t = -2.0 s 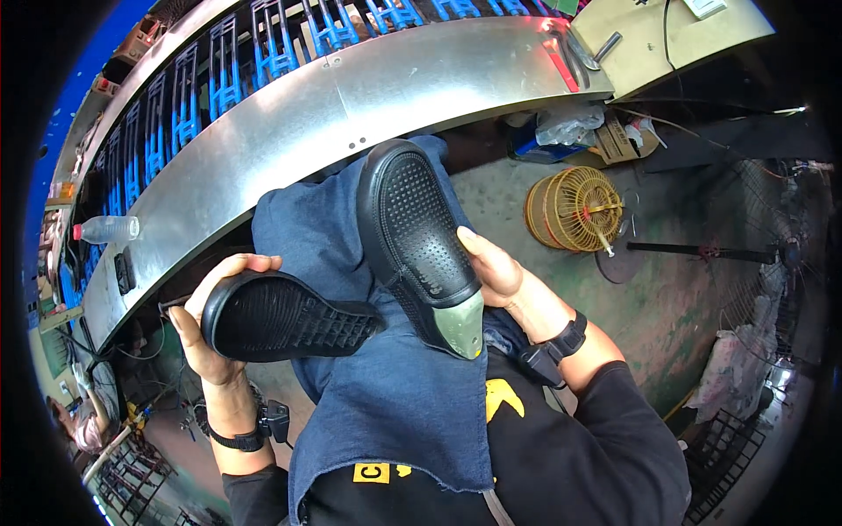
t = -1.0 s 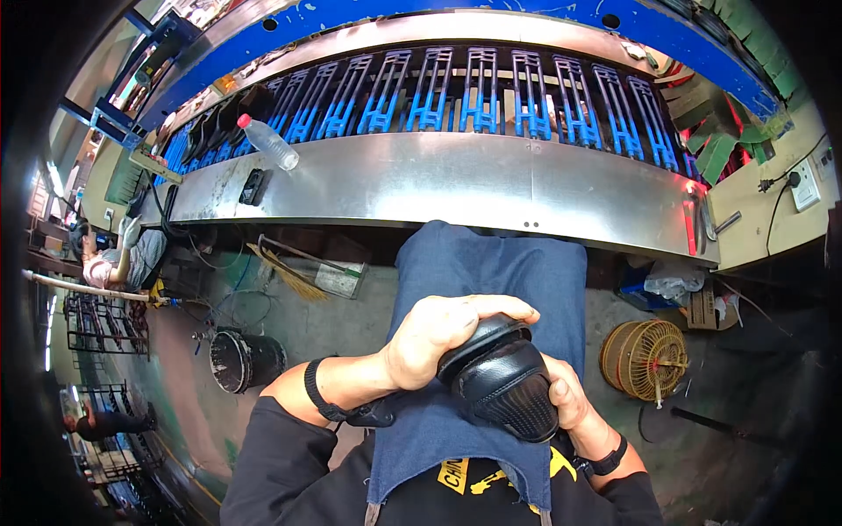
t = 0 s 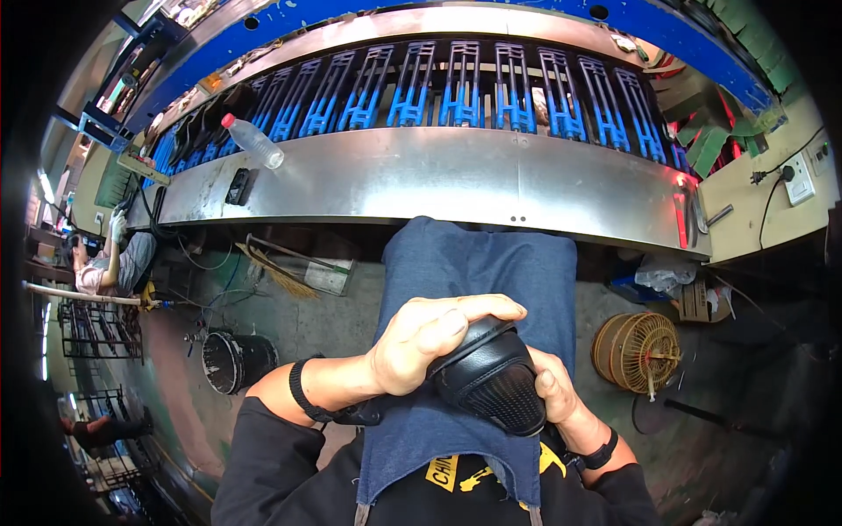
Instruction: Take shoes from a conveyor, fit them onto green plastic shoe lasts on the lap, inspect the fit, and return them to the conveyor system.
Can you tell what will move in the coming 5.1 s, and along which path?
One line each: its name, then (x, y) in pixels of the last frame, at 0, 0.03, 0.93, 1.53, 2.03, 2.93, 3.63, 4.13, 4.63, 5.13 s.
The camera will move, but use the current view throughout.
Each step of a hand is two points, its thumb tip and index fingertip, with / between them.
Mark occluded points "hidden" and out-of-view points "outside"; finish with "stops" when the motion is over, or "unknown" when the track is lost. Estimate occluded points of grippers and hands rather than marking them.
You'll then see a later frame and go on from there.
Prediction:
black shoe upper on green last: (493, 381) (494, 382) (515, 380) (564, 355) (552, 356) (565, 356) (562, 349) (531, 356) (512, 306) (419, 331)
black rubber sole: (468, 339) (469, 340) (488, 347) (554, 297) (543, 284) (553, 313) (545, 305) (532, 298) (509, 229) (461, 306)
left hand: (455, 318)/(510, 317) (456, 320)/(511, 317) (502, 373)/(506, 307) (533, 349)/(550, 259) (536, 305)/(554, 254) (544, 364)/(562, 274) (534, 366)/(538, 277) (531, 297)/(520, 295) (513, 296)/(498, 250) (376, 280)/(445, 268)
right hand: (547, 372)/(494, 358) (548, 373)/(495, 359) (554, 361)/(497, 358) (597, 319)/(547, 301) (591, 323)/(532, 309) (590, 314)/(545, 295) (599, 319)/(543, 294) (582, 332)/(517, 324) (536, 324)/(529, 289) (452, 315)/(453, 254)

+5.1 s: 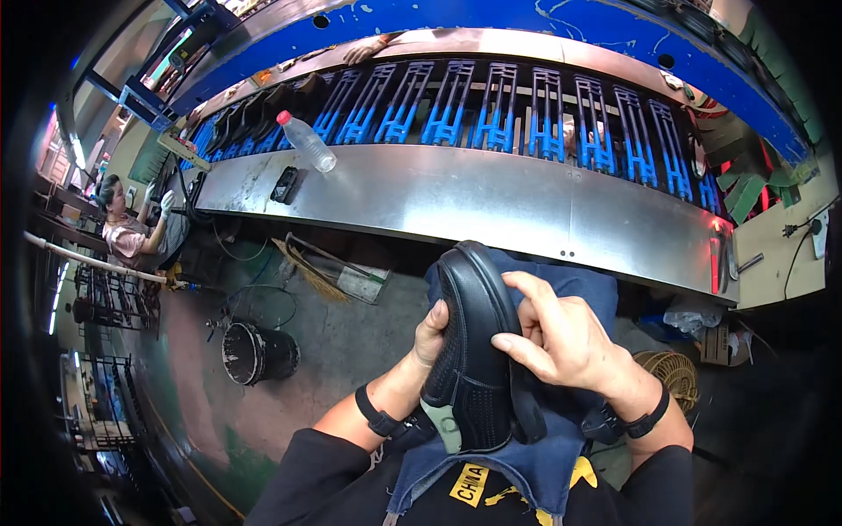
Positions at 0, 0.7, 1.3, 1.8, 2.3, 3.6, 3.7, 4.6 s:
black shoe upper on green last: (467, 355) (512, 332) (536, 324) (548, 296) (555, 271) (536, 305) (536, 363) (551, 310)
black rubber sole: (510, 335) (551, 318) (537, 318) (540, 341) (554, 284) (539, 251) (543, 318) (556, 261)
left hand: (428, 299)/(495, 295) (497, 264)/(531, 278) (542, 234)/(552, 245) (517, 391)/(519, 382) (551, 293)/(548, 282) (538, 311)/(518, 246) (537, 359)/(520, 286) (559, 302)/(545, 246)
right hand: (504, 344)/(512, 286) (544, 397)/(529, 364) (573, 242)/(559, 249) (547, 397)/(555, 376) (562, 295)/(573, 278) (546, 298)/(571, 232) (547, 345)/(561, 262) (560, 280)/(564, 243)

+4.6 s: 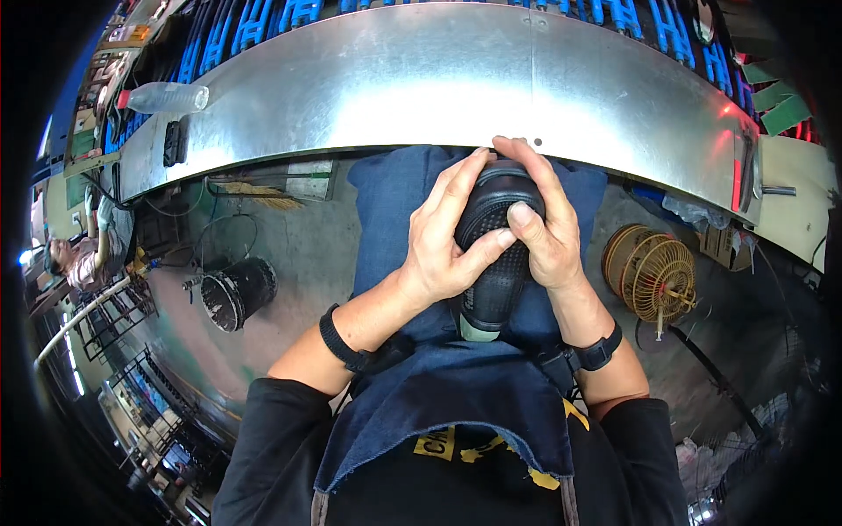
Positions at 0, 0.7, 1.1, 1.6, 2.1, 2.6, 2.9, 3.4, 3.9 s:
black shoe upper on green last: (495, 256) (508, 262) (566, 253) (329, 20) hidden hidden hidden hidden hidden
black rubber sole: (500, 174) (510, 220) (595, 220) hidden hidden hidden hidden hidden hidden
black shoe upper on green last: (701, 18) (701, 18) (701, 18) (678, 54) (646, 98) (704, 162) (644, 166) (530, 184) (570, 281)
black rubber sole: hidden hidden hidden hidden hidden (380, 282) (372, 300) (349, 320) (315, 447)
left hand: (510, 236)/(480, 149) (427, 261)/(453, 266) (540, 294)/(547, 219) outside unknown
right hand: (507, 211)/(514, 139) (626, 334)/(627, 274) (657, 232)/(620, 205) (667, 24)/(684, 19) (655, 159)/(687, 141) (759, 171)/(773, 141) unknown

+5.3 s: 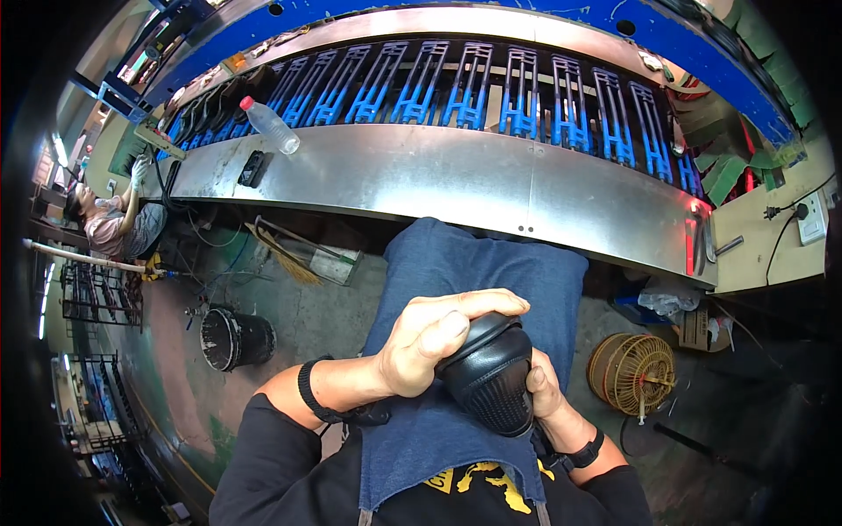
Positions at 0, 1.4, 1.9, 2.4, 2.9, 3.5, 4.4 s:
black shoe upper on green last: (493, 381) (552, 364) (535, 362) (430, 287) (441, 341) (453, 336) (502, 318)
black rubber sole: (474, 338) (558, 312) (579, 307) (502, 257) (502, 310) (502, 295) (513, 316)
left hand: (454, 322)/(511, 310) (541, 371)/(549, 273) (512, 336)/(538, 266) (418, 268)/(438, 230) (424, 309)/(473, 281) (447, 290)/(480, 285) (514, 238)/(522, 246)
right hand: (541, 373)/(483, 347) (589, 322)/(534, 297) (584, 312)/(523, 301) (457, 341)/(479, 294) (474, 324)/(479, 255) (496, 385)/(509, 337) (529, 242)/(524, 247)

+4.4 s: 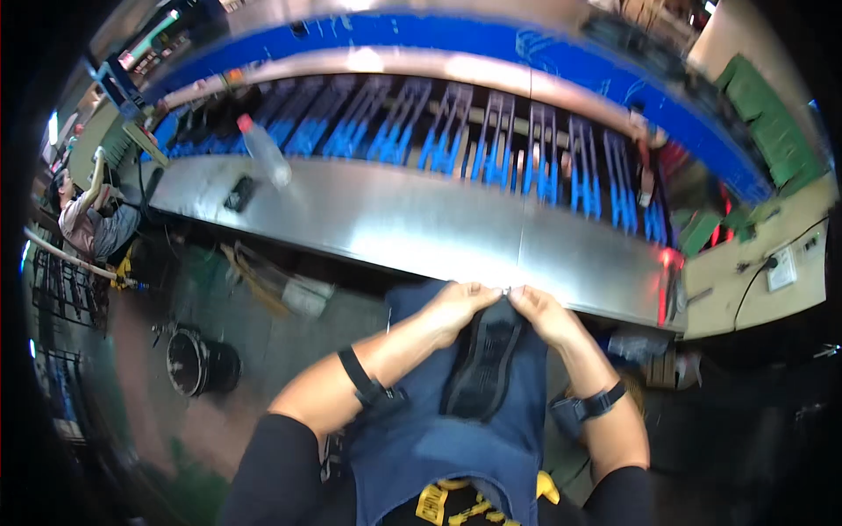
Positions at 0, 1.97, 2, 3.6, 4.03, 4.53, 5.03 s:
black shoe upper on green last: (483, 366) (510, 378) (515, 374) (451, 327) (539, 345) (342, 157) hidden
black rubber sole: (483, 358) (503, 468) (491, 477) (479, 306) (547, 365) hidden hidden
black shoe upper on green last: (645, 175) (645, 175) (645, 175) (645, 175) (645, 175) (632, 207) (619, 236)
left hand: (497, 291)/(503, 299) (485, 458)/(554, 364) (477, 463)/(551, 366) (430, 298)/(453, 301) (511, 378)/(522, 324) (336, 139)/(336, 127) (642, 103)/(665, 98)
right hand: (510, 295)/(504, 299) (603, 417)/(555, 359) (609, 412)/(574, 346) (504, 376)/(512, 338) (598, 328)/(570, 322) (602, 169)/(613, 161) (610, 282)/(625, 273)

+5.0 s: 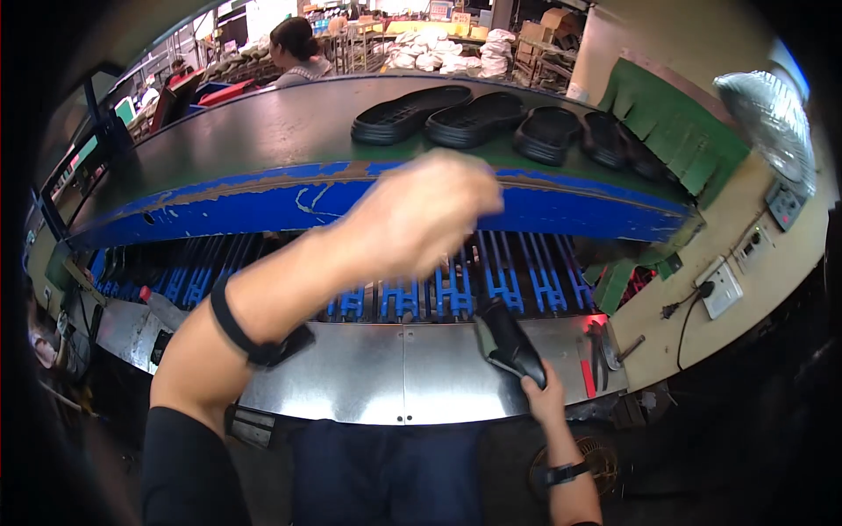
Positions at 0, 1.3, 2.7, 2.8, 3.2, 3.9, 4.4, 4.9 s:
black shoe upper on green last: (510, 345) outside outside outside outside outside outside outside
black rubber sole: (410, 113) (333, 491) outside outside outside outside (415, 522) (409, 512)
left hand: (466, 223)/(494, 204) (287, 424)/(311, 416) outside outside outside outside/(371, 518) outside/(410, 508) outside/(380, 501)
right hand: (523, 380)/(542, 362) (428, 511)/(398, 505) outside outside outside outside/(401, 517) (457, 514)/(403, 512) (463, 505)/(409, 484)

